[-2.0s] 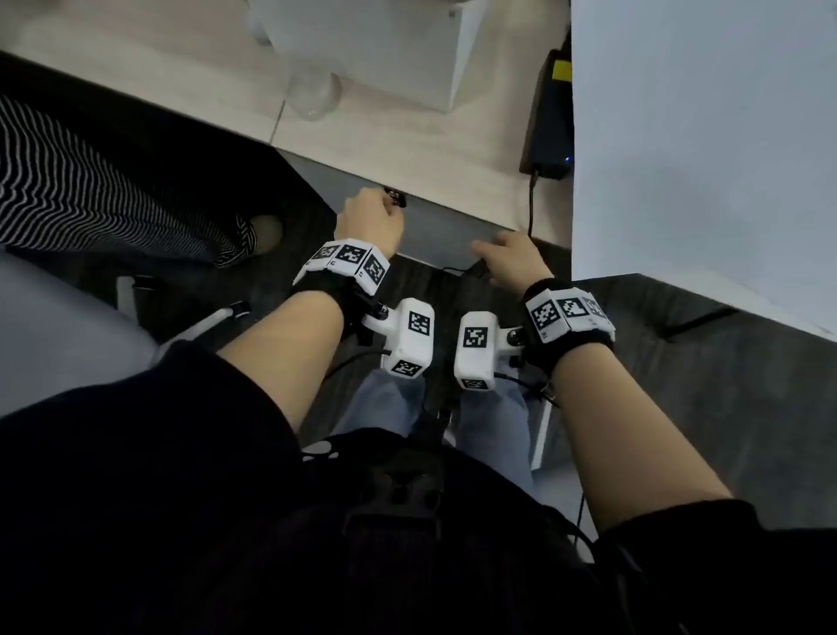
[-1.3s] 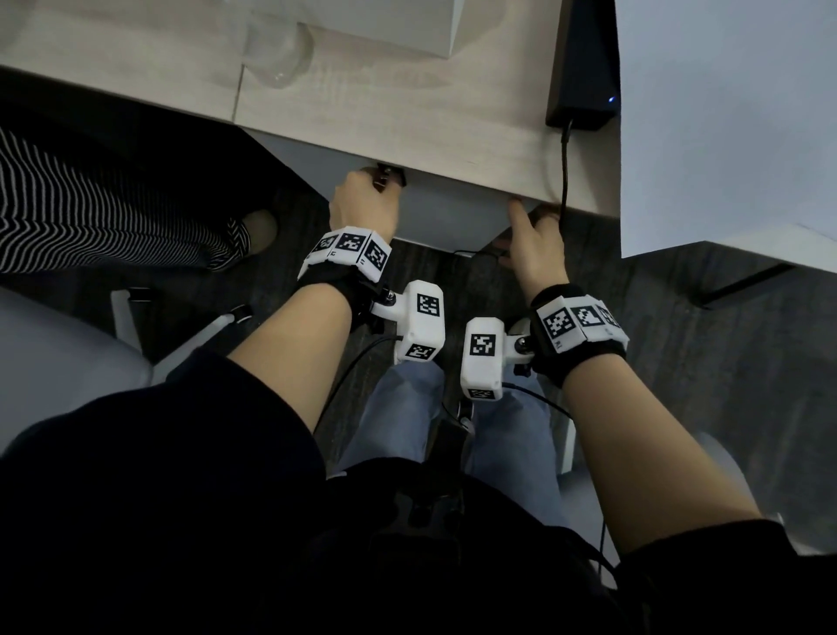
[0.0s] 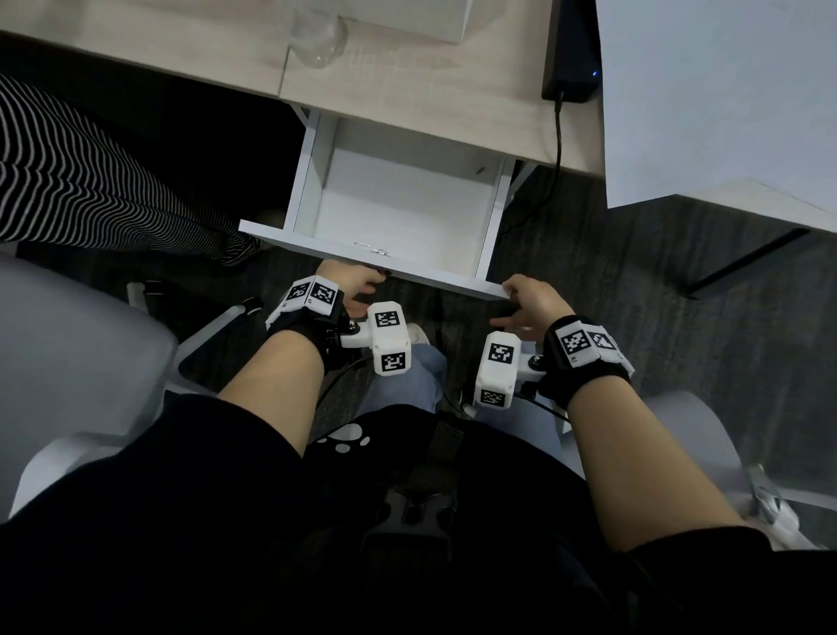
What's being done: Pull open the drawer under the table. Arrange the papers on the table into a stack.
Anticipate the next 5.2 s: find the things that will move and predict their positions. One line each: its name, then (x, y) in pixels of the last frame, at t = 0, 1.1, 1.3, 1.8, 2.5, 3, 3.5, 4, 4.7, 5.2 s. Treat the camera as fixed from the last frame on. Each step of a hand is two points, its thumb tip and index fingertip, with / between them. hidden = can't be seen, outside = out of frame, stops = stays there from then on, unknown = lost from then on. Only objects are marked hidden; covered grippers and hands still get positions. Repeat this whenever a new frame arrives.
white desk drawer: (392, 216) (390, 244) (391, 248) (291, 270) stops
stack of white paper: (713, 94) (713, 94) (713, 94) (713, 94) (713, 94) (713, 94) (690, 1) outside outside outside
left hand: (387, 278)/(379, 277) (375, 313)/(368, 317) (371, 323)/(365, 327) (409, 254)/(413, 258) (654, 100)/(631, 82) (680, 83)/(614, 51) (667, 53)/(643, 23) outside outside outside
right hand: (504, 287)/(500, 291) (489, 356)/(483, 361) (484, 361)/(482, 369) (532, 282)/(521, 283) outside/(828, 113) outside (803, 82)/(800, 66) outside outside outside

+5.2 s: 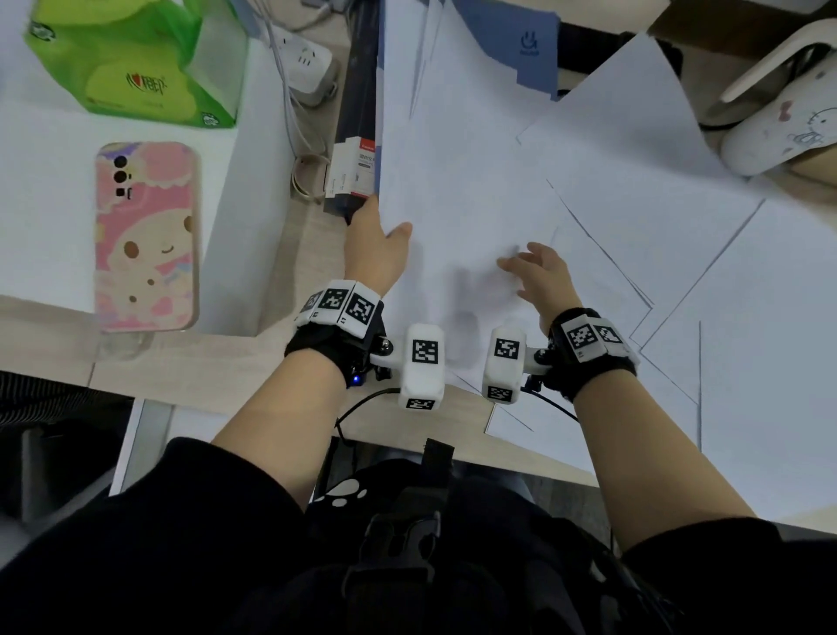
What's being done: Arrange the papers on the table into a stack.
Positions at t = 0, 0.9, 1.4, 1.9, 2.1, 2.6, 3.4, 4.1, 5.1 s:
stack of white paper: (464, 216) (504, 308) (615, 212) (652, 273) (662, 262) (604, 332) (547, 333) (576, 289) (572, 327)
left hand: (405, 224)/(401, 199) (430, 331)/(436, 322) (496, 281)/(463, 243) (571, 271)/(551, 240) (572, 252)/(557, 232) (501, 285)/(461, 256) (438, 281)/(422, 262) (457, 225)/(478, 220) (451, 279)/(426, 245)
right hand: (500, 258)/(527, 245) (554, 354)/(550, 336) (648, 297)/(665, 272) (676, 296)/(694, 265) (665, 293)/(679, 275) (629, 310)/(640, 306) (593, 322)/(606, 329) (617, 285)/(615, 282) (611, 327)/(617, 320)

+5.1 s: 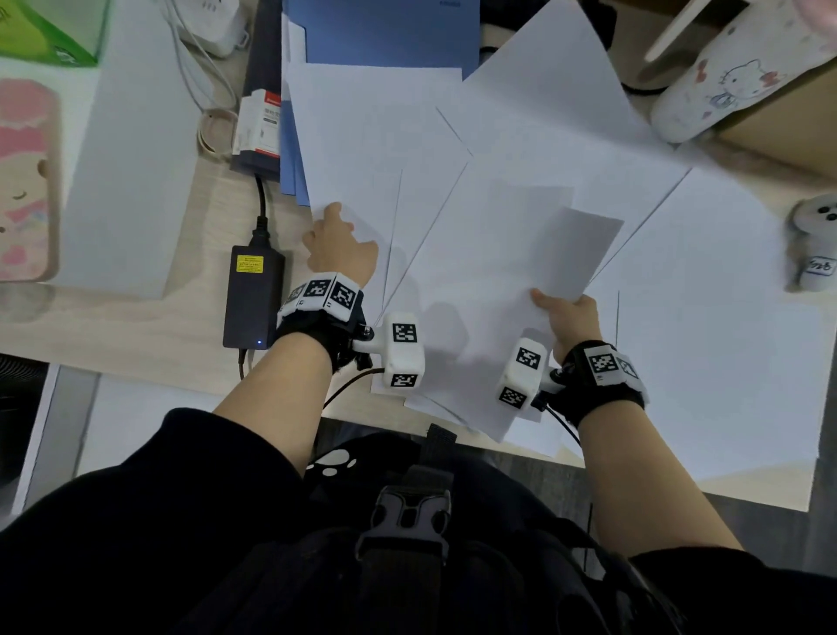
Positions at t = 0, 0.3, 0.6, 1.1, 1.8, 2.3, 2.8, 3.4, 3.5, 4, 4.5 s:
stack of white paper: (490, 295) (488, 294) (481, 297) (471, 230) (463, 145) (557, 135) (567, 146) (573, 151) (582, 139) (581, 145) (591, 139)
loose white paper sheets: (373, 151) (373, 151) (375, 172) (400, 41) outside outside hidden hidden hidden hidden hidden
left hand: (364, 243)/(340, 208) (358, 251)/(326, 219) (359, 237)/(346, 235) (355, 202)/(357, 191) (309, 111)/(323, 117) (434, 140)/(417, 105) (470, 133)/(439, 97) (448, 69)/(458, 57) (445, 32)/(463, 34) (455, 138)/(475, 96) (489, 116)/(505, 73)
right hand: (527, 295)/(534, 288) (523, 295)/(530, 288) (522, 295)/(527, 292) (505, 253)/(513, 259) (529, 186)/(550, 161) (627, 187)/(637, 168) (616, 210)/(634, 180) (612, 204)/(658, 169) (623, 189)/(667, 156) (609, 209)/(647, 179) (615, 186)/(663, 146)

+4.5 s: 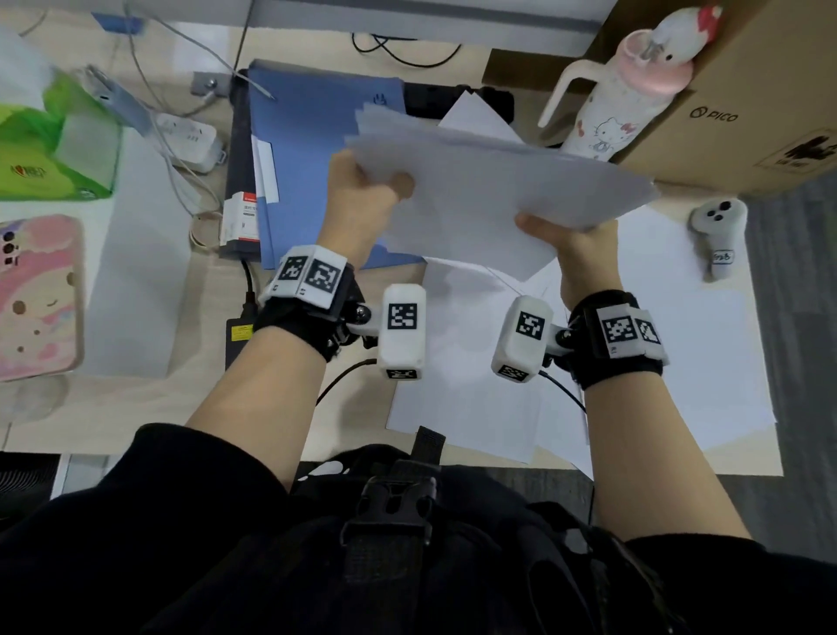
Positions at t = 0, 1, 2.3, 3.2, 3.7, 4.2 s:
stack of white paper: (487, 194) (500, 220) (544, 313) (550, 289) (542, 305) (546, 312)
loose white paper sheets: (473, 118) hidden (497, 166) (554, 112) (542, 270) hidden
left hand: (411, 189)/(414, 161) (436, 208)/(434, 196) (449, 224)/(445, 240) (506, 154)/(510, 183) (483, 237)/(477, 226) (481, 278)/(477, 272)
right hand: (515, 223)/(540, 190) (527, 253)/(536, 246) (572, 304)/(598, 305) (578, 280)/(577, 284) (598, 301)/(595, 299) (628, 261)/(584, 285)

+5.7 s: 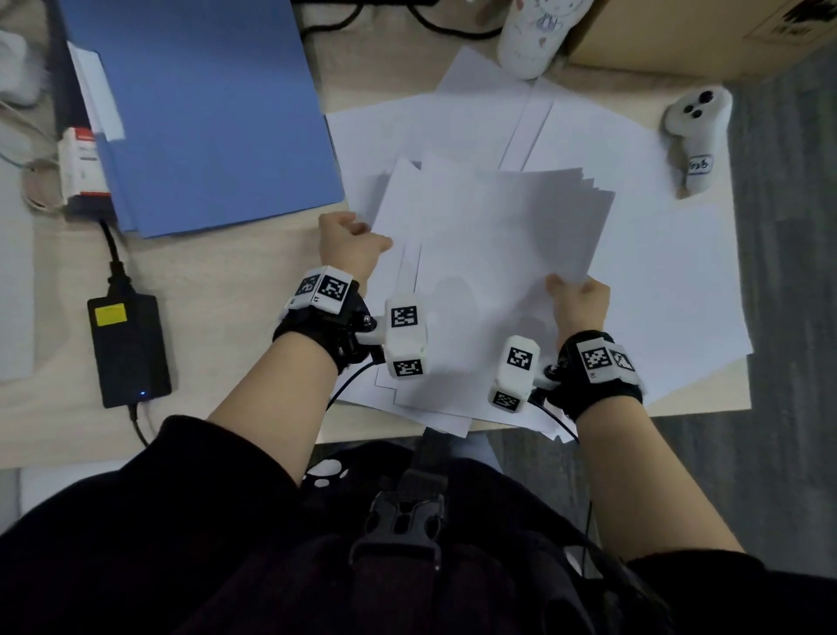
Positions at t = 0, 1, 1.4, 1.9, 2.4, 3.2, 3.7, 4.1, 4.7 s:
stack of white paper: (490, 288) (495, 296) (490, 269) (488, 148) (435, 168) (439, 159) (414, 157) (408, 179) (419, 155)
loose white paper sheets: (379, 151) (410, 140) (340, 116) (116, 6) outside outside outside outside hidden
left hand: (388, 243)/(357, 223) (374, 207)/(361, 230) (266, 115)/(267, 137) (74, 79)/(83, 66) (276, 105)/(281, 100) (299, 113)/(309, 104) (202, 86)/(231, 82) (259, 163)/(296, 175) (181, 157)/(293, 165)
right hand: (549, 281)/(552, 289) (543, 280)/(545, 278) (541, 259)/(534, 265) (565, 179)/(580, 176) (508, 157)/(497, 153) (517, 159)/(552, 131) (487, 173)/(515, 133) (508, 179)/(516, 149) (513, 174)/(517, 150)

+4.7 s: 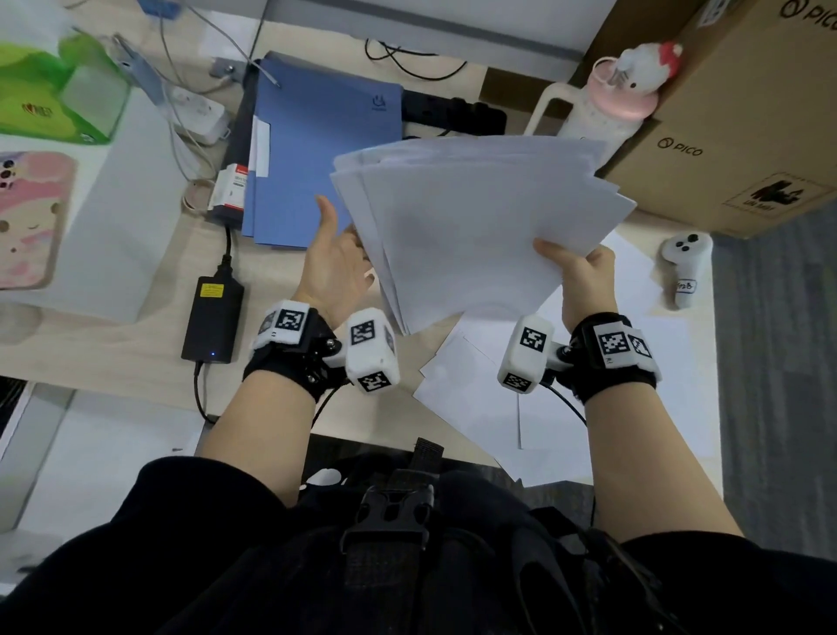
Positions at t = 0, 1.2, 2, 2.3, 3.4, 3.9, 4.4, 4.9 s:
stack of white paper: (471, 223) (419, 230) (413, 222) (484, 217) (598, 360) (588, 364) (588, 361) (604, 328)
loose white paper sheets: (634, 281) (634, 281) (634, 281) (634, 281) (634, 281) (701, 230) (748, 220) (763, 239)
left hand: (331, 190)/(390, 211) (375, 216)/(352, 185) (364, 229)/(357, 208) (425, 230)/(421, 209) (524, 297)/(504, 272) (534, 288)/(529, 281) (509, 264)/(506, 263) (488, 230)/(481, 227)
right hand: (531, 247)/(536, 233) (458, 242)/(472, 220) (451, 246)/(462, 226) (515, 250)/(526, 238) (622, 374)/(625, 377) (611, 380)/(615, 383) (610, 379)/(616, 381) (618, 356)/(625, 358)

